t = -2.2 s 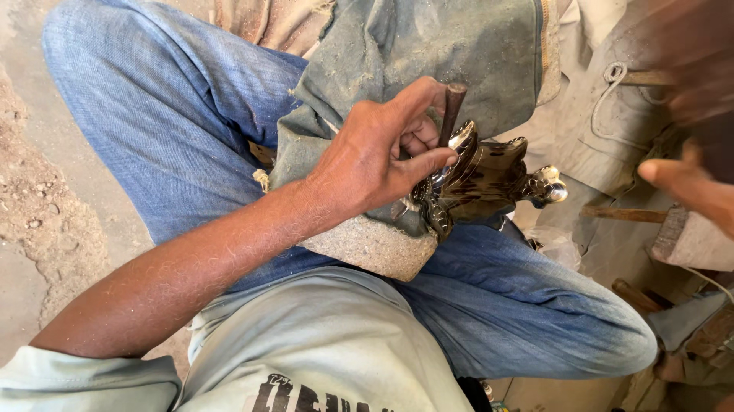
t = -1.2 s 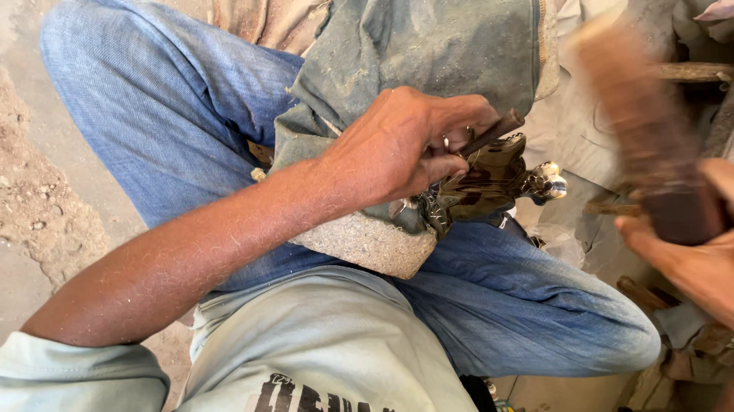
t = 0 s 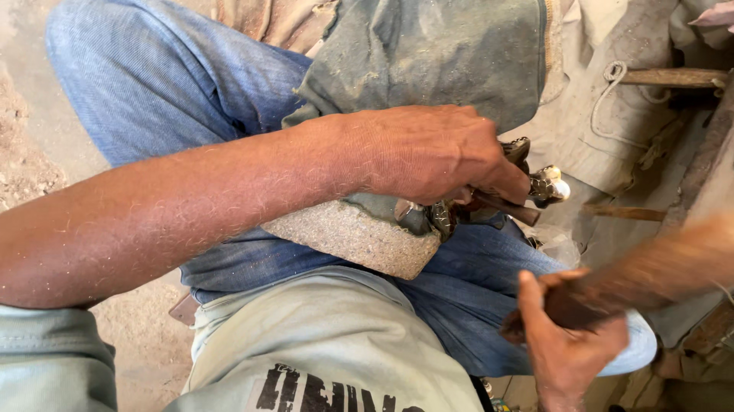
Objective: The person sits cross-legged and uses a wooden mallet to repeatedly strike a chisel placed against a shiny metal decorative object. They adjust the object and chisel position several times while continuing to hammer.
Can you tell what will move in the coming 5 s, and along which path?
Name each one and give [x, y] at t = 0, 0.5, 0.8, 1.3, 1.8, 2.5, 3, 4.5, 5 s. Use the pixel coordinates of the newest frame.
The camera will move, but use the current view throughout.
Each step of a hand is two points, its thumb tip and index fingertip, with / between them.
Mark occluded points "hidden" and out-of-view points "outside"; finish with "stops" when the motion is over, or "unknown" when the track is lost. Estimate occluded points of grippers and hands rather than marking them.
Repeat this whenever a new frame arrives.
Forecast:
dark metal chisel: [499, 204] [509, 137] [486, 124] [489, 133] [487, 129] [471, 114] [454, 115] [515, 149] [507, 116]
wooden mallet stick: [642, 278] [632, 254] [676, 259] [690, 155] [622, 174] [613, 122] [707, 91] [627, 212] [643, 149]
left hand: [466, 204]/[518, 193] [484, 167]/[538, 133] [466, 156]/[493, 102] [467, 163]/[502, 110] [463, 159]/[491, 110] [458, 152]/[459, 118] [459, 147]/[443, 119] [483, 166]/[556, 130] [484, 140]/[525, 84]
right hand: [519, 278]/[548, 275] [539, 258]/[567, 248] [602, 263]/[662, 218] [645, 250]/[648, 241] [646, 250]/[651, 247] [635, 182]/[642, 181] [657, 137]/[670, 147] [632, 249]/[643, 234] [655, 225]/[674, 193]

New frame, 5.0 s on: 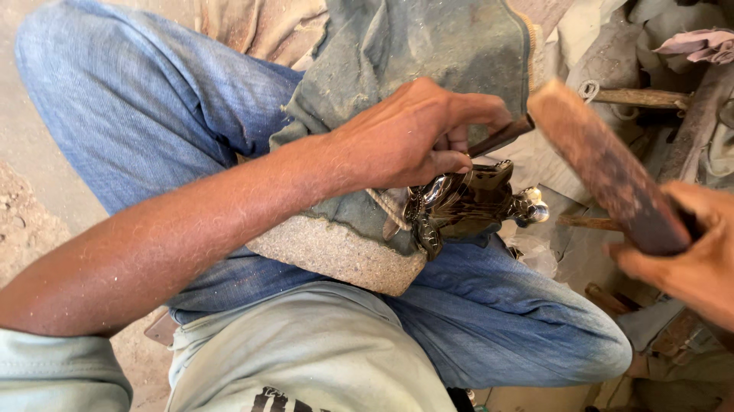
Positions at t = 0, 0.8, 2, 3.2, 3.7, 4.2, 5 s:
dark metal chisel: [493, 142] [495, 139] [498, 193] [497, 155] [490, 158] [484, 152] [395, 138]
wooden mallet stick: [611, 172] [698, 169] [573, 263] [630, 188] [628, 190] [605, 191] [428, 299]
left hand: [471, 163]/[509, 114] [474, 164]/[510, 116] [464, 200]/[525, 184] [475, 174]/[518, 131] [470, 178]/[511, 135] [464, 175]/[500, 129] [385, 172]/[393, 149]
right hand: [623, 241]/[638, 212] [642, 213]/[670, 188] [558, 298]/[589, 290] [616, 246]/[647, 207] [620, 255]/[651, 222] [640, 249]/[656, 236] [449, 311]/[460, 274]

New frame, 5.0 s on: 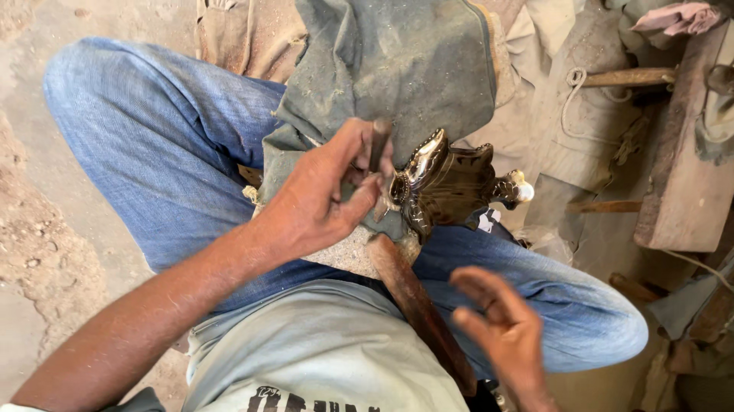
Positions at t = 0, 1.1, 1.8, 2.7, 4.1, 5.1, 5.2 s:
dark metal chisel: [377, 149] [349, 216] [371, 262] hidden [512, 170] [520, 190] [515, 198]
wooden mallet stick: [422, 315] [422, 315] [422, 315] [422, 315] [479, 285] [583, 265] [544, 252]
shiny metal ornament: [456, 185] [489, 164] [477, 160] [442, 138] [457, 112] stops
left hand: [371, 183]/[376, 160] [370, 224]/[365, 206] [367, 276]/[401, 245] [386, 241]/[420, 214] [491, 185]/[520, 157] [488, 181]/[540, 174] [487, 187]/[531, 179]
right hand: [460, 317]/[469, 277] [537, 159]/[571, 111] [533, 102]/[557, 85] [480, 61]/[492, 48] [450, 305]/[453, 284] [504, 287]/[524, 271] [500, 283]/[522, 268]

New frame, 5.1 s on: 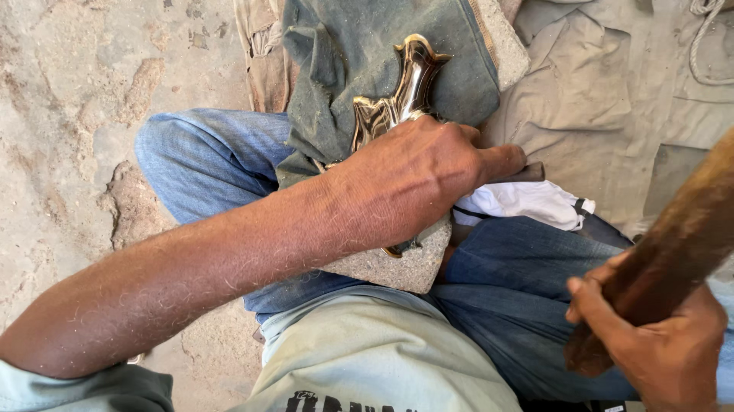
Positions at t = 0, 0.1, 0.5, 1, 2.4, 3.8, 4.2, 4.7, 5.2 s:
dark metal chisel: [505, 175] [509, 185] [521, 198] [503, 179] [502, 190] [486, 190] [468, 170] [481, 196] [457, 171]
wooden mallet stick: [665, 252] [595, 242] [571, 246] [601, 230] [618, 216] [663, 254] [650, 190] [641, 257] [583, 201]
left hand: [461, 173]/[526, 151] [470, 179]/[526, 158] [491, 179]/[513, 175] [473, 171]/[529, 155] [470, 181]/[515, 164] [459, 187]/[510, 169] [454, 191]/[489, 150] [456, 197]/[489, 178] [439, 204]/[466, 150]
right hand: [566, 289]/[592, 267] [555, 285]/[585, 264] [523, 291]/[551, 273] [555, 273]/[585, 263] [562, 277]/[589, 267] [568, 259]/[594, 260] [583, 255]/[611, 251] [551, 248]/[581, 244] [601, 254]/[642, 239]

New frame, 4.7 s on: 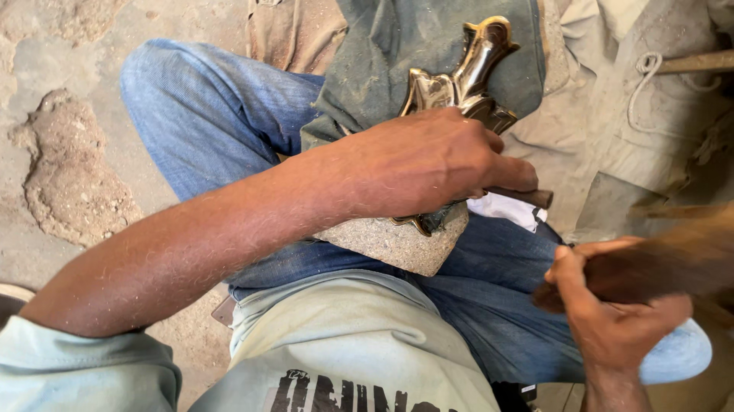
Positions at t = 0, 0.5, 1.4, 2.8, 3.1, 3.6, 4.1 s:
dark metal chisel: [514, 193] [504, 165] [474, 154] [392, 87] [382, 91] [369, 88] [350, 86]
wooden mallet stick: [654, 265] [591, 213] [581, 175] [632, 192] [691, 203] outside outside
left hand: [488, 191]/[525, 178] [474, 194]/[520, 146] [458, 180]/[490, 135] [407, 124]/[403, 63] [393, 122]/[385, 67] [381, 110]/[370, 78] [372, 100]/[351, 91]
right hand: [546, 250]/[574, 250] [579, 261]/[616, 252] [577, 226]/[608, 221] [551, 237]/[567, 226] [631, 213]/[680, 161] [601, 47]/outside outside

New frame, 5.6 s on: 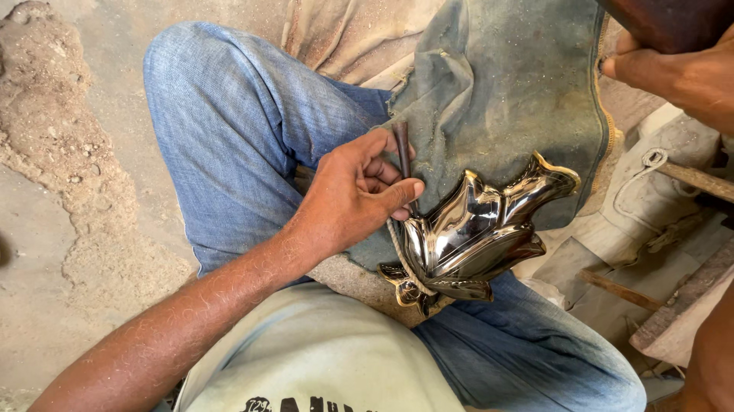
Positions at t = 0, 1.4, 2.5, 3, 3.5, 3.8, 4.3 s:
dark metal chisel: [406, 166] [416, 164] [418, 165] [412, 163] [443, 173] [432, 168] [426, 170]
wooden mallet stick: [665, 21] [691, 37] [690, 56] [549, 84] [732, 83] outside [579, 82]
left hand: [419, 186]/[414, 162] [425, 193]/[411, 178] [429, 192]/[404, 177] [428, 191]/[410, 179] [439, 204]/[429, 183] [436, 199]/[412, 183] [437, 200]/[412, 190]
right hand: [609, 74]/[619, 72] [616, 84]/[612, 63] [648, 130]/[650, 111] [641, 125]/[635, 80] [644, 146]/[636, 122] [664, 152]/[659, 127] [650, 148]/[648, 124]

